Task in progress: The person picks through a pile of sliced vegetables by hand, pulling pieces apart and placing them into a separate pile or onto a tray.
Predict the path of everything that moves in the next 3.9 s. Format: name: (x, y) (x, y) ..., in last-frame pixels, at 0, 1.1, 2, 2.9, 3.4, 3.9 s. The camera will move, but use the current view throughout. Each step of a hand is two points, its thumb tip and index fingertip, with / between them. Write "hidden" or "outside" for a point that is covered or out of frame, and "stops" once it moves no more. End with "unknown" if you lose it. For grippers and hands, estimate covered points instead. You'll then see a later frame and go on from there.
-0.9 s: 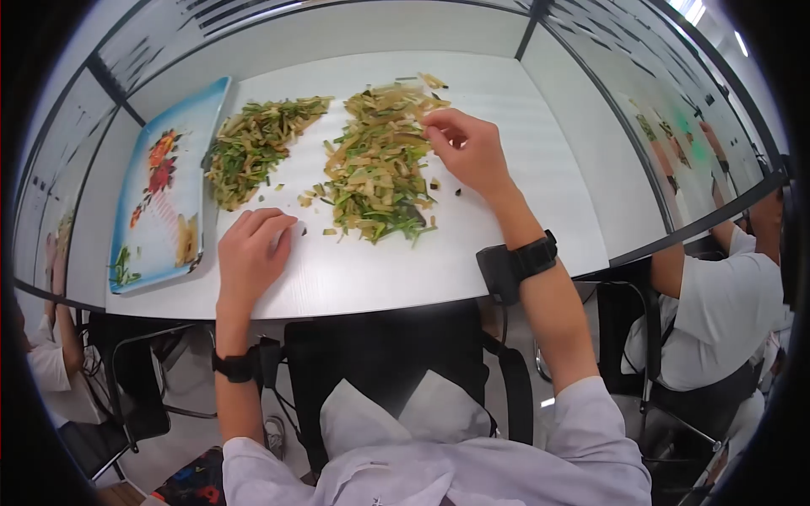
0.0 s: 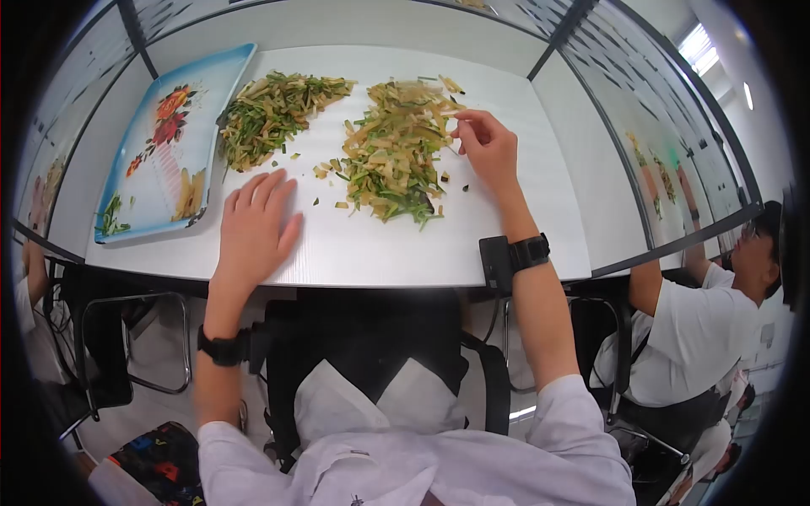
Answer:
left hand: (291, 218)/(286, 185) (226, 294)/(219, 263) (266, 288)/(271, 231) (244, 226)/(234, 227) (248, 226)/(244, 230) (250, 227)/(246, 231)
right hand: (460, 124)/(455, 116) (484, 143)/(479, 137) (477, 141)/(471, 135) (454, 152)/(468, 157) (455, 149)/(460, 154) (456, 145)/(456, 152)

